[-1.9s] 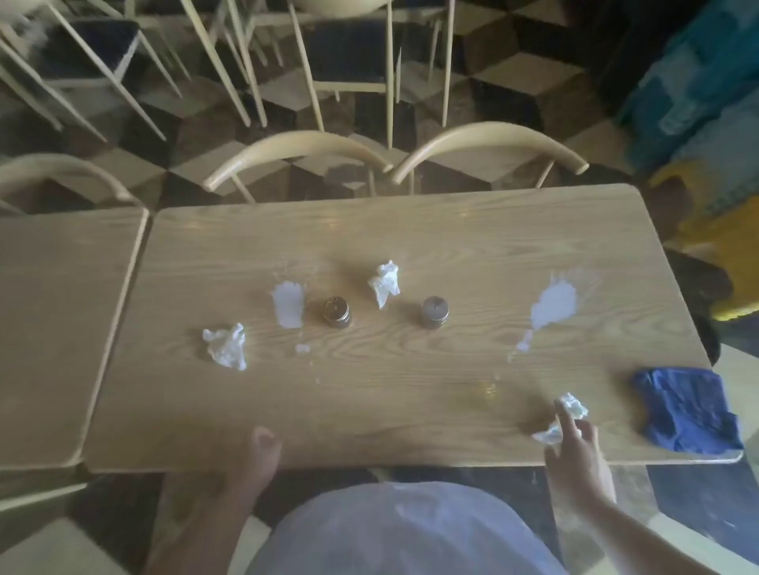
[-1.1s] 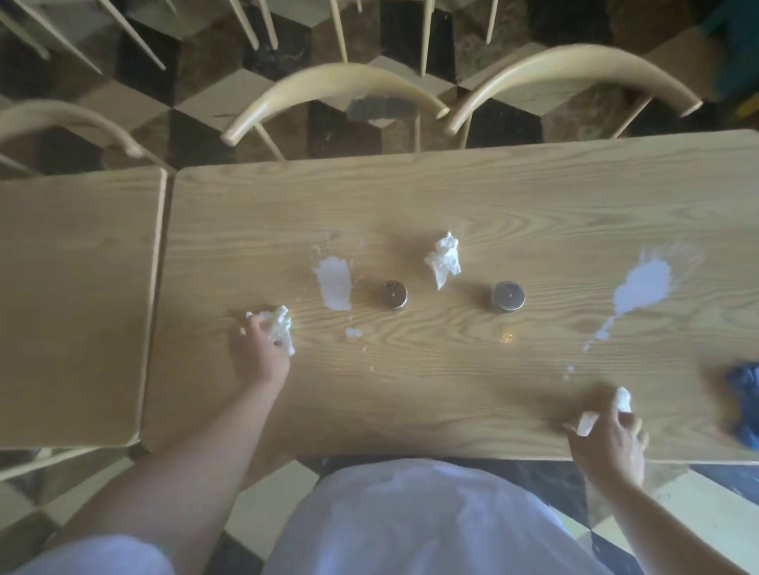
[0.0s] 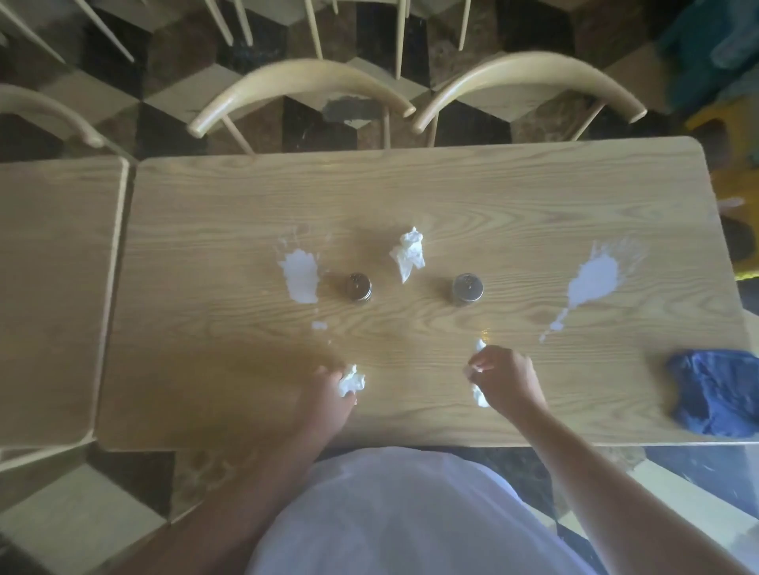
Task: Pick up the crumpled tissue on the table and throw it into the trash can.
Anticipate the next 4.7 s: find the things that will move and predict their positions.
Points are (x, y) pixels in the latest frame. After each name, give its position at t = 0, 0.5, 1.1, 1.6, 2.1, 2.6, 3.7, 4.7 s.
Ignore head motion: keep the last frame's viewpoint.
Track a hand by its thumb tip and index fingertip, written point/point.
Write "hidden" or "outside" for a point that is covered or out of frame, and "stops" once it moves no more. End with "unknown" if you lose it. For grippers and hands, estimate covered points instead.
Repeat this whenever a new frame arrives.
crumpled white tissue: (480, 373) (395, 376) (357, 342) (354, 378) (444, 442) outside outside outside
crumpled white tissue: (351, 382) (353, 373) (356, 362) (350, 374) (438, 433) outside outside outside
crumpled white tissue: (408, 254) (408, 254) (404, 255) (431, 382) (526, 523) outside outside outside
left hand: (351, 394)/(344, 396) (392, 385)/(389, 359) (343, 363)/(352, 337) (337, 393)/(352, 378) (431, 435)/(437, 432) outside outside outside
right hand: (471, 372)/(469, 370) (389, 365)/(388, 365) (412, 260)/(409, 231) (431, 374)/(437, 382) (537, 537)/(523, 541) outside outside outside

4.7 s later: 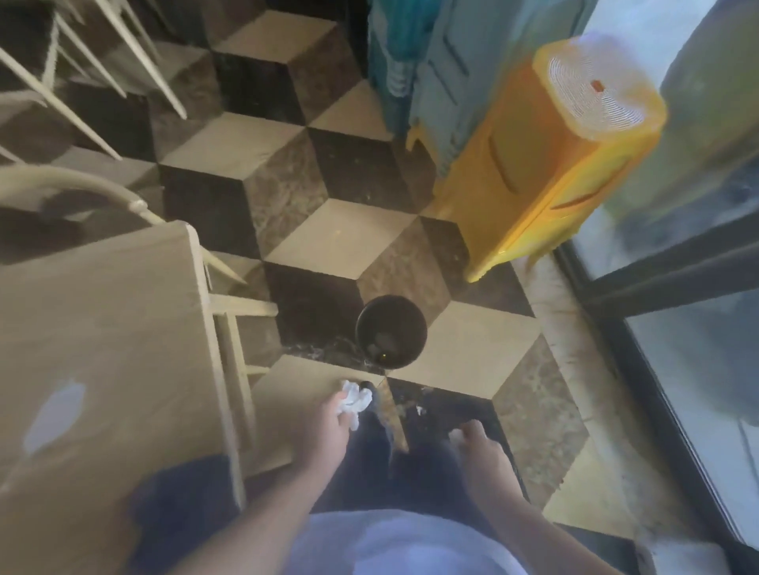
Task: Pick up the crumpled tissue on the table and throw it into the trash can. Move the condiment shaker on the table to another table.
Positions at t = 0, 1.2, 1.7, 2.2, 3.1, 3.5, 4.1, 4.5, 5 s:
left hand: (348, 409)/(349, 388) (391, 381)/(375, 365) (369, 524)/(367, 511) outside outside outside outside outside outside
right hand: (466, 452)/(462, 443) (440, 362)/(437, 354) (456, 412)/(453, 402) outside outside outside outside outside outside

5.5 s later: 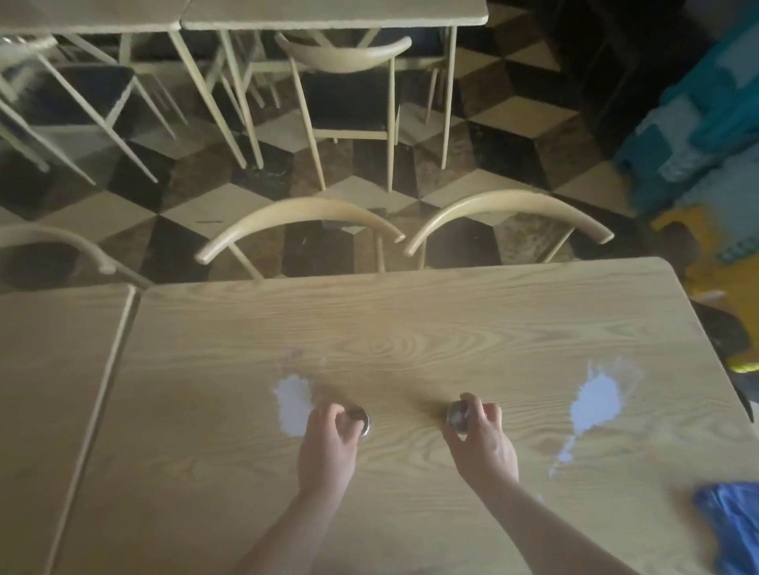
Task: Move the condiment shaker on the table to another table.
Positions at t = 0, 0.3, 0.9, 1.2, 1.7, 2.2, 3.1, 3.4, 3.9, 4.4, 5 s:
metal-lidded condiment shaker: (356, 422) (361, 430) (380, 554) outside outside outside outside outside outside outside outside
metal-lidded condiment shaker: (460, 416) (468, 439) (511, 533) (479, 573) outside outside outside outside outside outside outside
left hand: (362, 420)/(348, 422) (376, 446)/(359, 420) outside/(377, 540) outside outside outside outside outside outside outside outside
right hand: (441, 423)/(459, 402) (452, 449)/(469, 429) (498, 557)/(506, 522) outside/(477, 557) outside outside outside outside outside outside outside

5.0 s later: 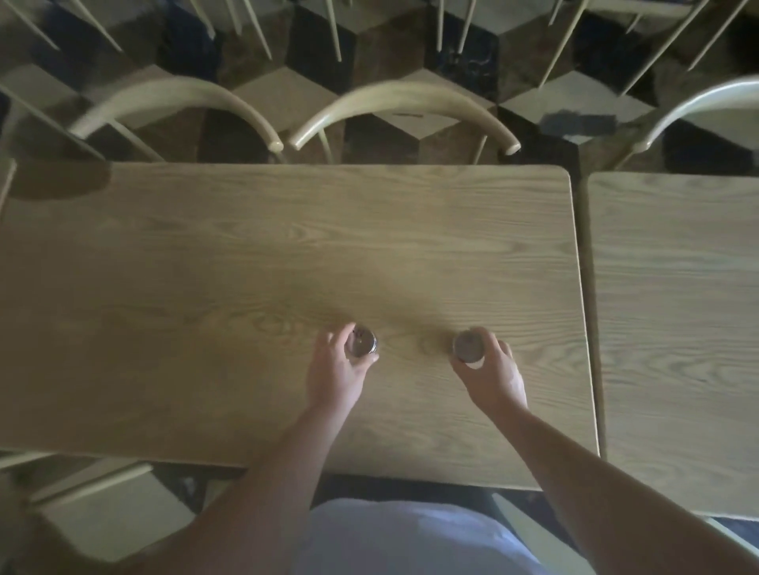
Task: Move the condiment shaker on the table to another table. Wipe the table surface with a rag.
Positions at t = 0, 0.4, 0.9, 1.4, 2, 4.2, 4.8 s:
metal-lidded condiment shaker: (362, 343) (367, 307) (366, 306) (366, 306) (366, 306) hidden hidden
metal-lidded condiment shaker: (470, 347) (466, 310) (461, 311) (461, 311) hidden hidden hidden
left hand: (376, 356)/(355, 328) (380, 317)/(361, 288) (382, 365)/(355, 336) (473, 530)/(477, 521) outside outside outside
right hand: (452, 358)/(467, 335) (445, 319)/(467, 295) (464, 397)/(503, 374) outside outside unknown

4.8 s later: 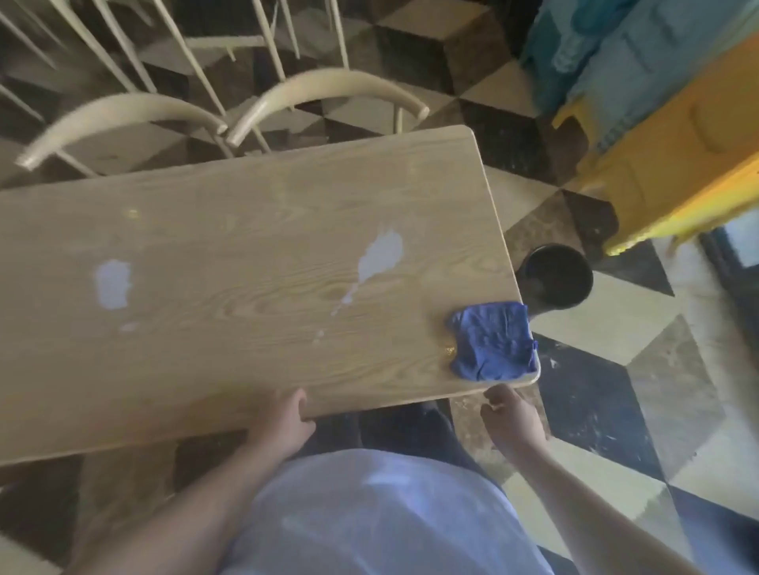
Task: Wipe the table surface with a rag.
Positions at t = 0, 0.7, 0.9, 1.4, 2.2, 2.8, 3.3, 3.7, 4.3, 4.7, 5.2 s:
blue rag: (493, 340) (470, 324) (443, 266) (412, 179) (429, 307) (397, 177) (419, 362) (397, 242) (391, 233) (383, 372) (350, 349)
left hand: (310, 424)/(305, 410) (355, 364)/(324, 338) (337, 375)/(298, 305) (333, 376)/(300, 300) (331, 377)/(300, 299) (332, 375)/(300, 299) (331, 378)/(300, 300) (332, 376)/(298, 299) (331, 378)/(298, 301) (332, 376)/(297, 302) (288, 382)/(253, 326)
right hand: (488, 412)/(485, 402) (450, 336)/(449, 309) (417, 278)/(422, 252) (387, 182)/(397, 164) (405, 316)/(411, 290) (376, 184)/(385, 165) (394, 377)/(399, 350) (373, 252)/(379, 230) (368, 246)/(374, 219) (358, 391)/(364, 356) (321, 364)/(333, 332)

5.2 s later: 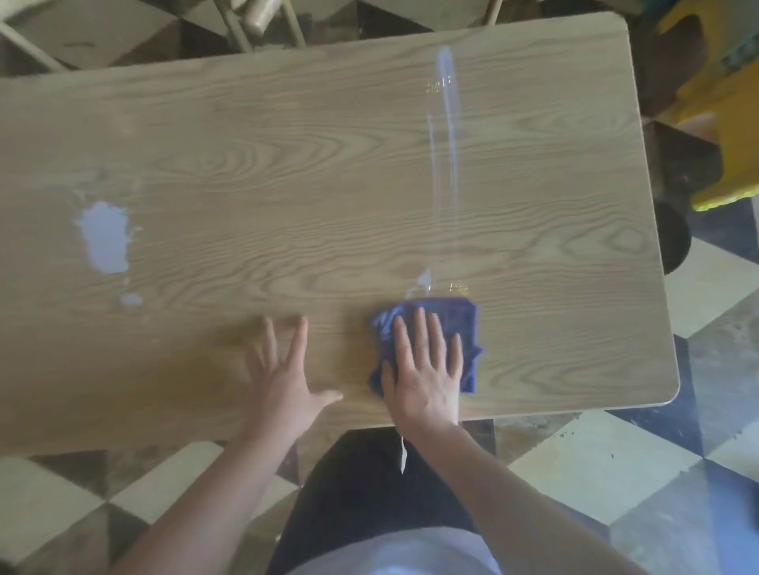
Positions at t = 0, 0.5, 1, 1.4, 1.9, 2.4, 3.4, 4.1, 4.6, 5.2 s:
blue rag: (427, 346) (471, 295) (371, 234) (441, 187) (481, 124) (418, 132) (287, 190) (452, 263) (221, 376) (163, 117)
left hand: (348, 387)/(302, 312) (324, 410)/(260, 349) (334, 401)/(277, 327) (382, 354)/(345, 275) (379, 352)/(355, 248) (383, 352)/(359, 247) (385, 346)/(359, 252) (216, 460)/(209, 417) (123, 439)/(89, 397) (74, 403)/(16, 315)
right hand: (389, 364)/(404, 322) (435, 315)/(448, 272) (338, 251)/(349, 212) (408, 205)/(415, 170) (435, 127)/(470, 98) (389, 158)/(392, 121) (286, 232)/(265, 203) (409, 261)/(448, 232) (192, 405)/(193, 364) (129, 130)/(137, 97)

